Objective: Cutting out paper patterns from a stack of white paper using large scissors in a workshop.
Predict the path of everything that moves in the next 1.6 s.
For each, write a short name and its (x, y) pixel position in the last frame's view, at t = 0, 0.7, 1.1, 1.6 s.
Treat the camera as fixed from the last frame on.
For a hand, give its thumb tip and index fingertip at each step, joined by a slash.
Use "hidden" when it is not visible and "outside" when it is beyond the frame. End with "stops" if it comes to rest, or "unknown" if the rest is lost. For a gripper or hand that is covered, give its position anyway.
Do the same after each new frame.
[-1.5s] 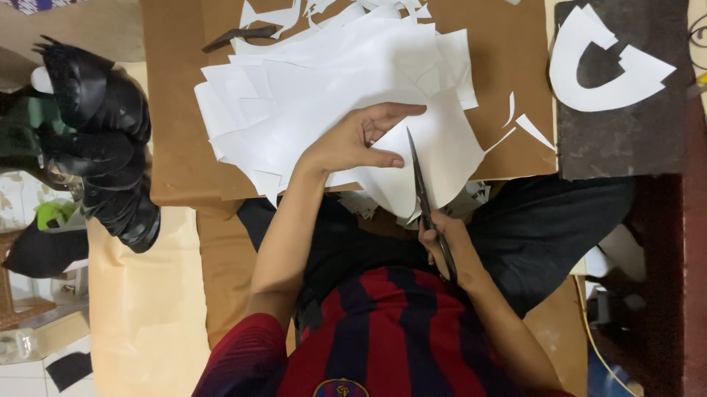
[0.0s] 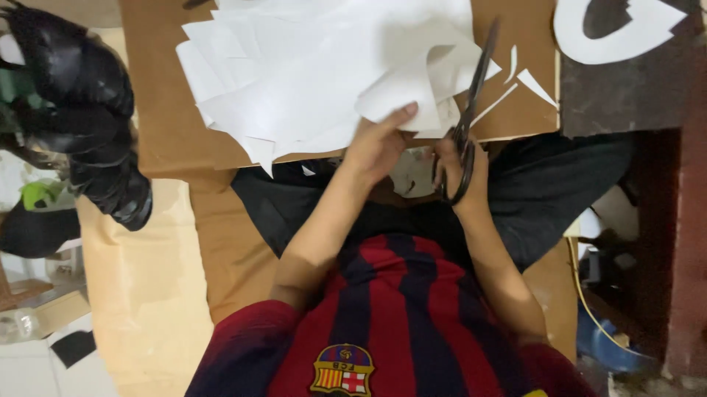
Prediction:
large black scissors: (467, 119) (426, 163) (431, 158) (435, 163)
curved white paper sheet: (407, 79) (353, 51) (391, 67) (393, 70)
left hand: (409, 112)/(406, 86) (379, 81)/(363, 61) (410, 106)/(402, 88) (413, 109)/(404, 89)
right hand: (446, 143)/(439, 141) (418, 200)/(406, 180) (423, 205)/(412, 179) (435, 210)/(413, 186)

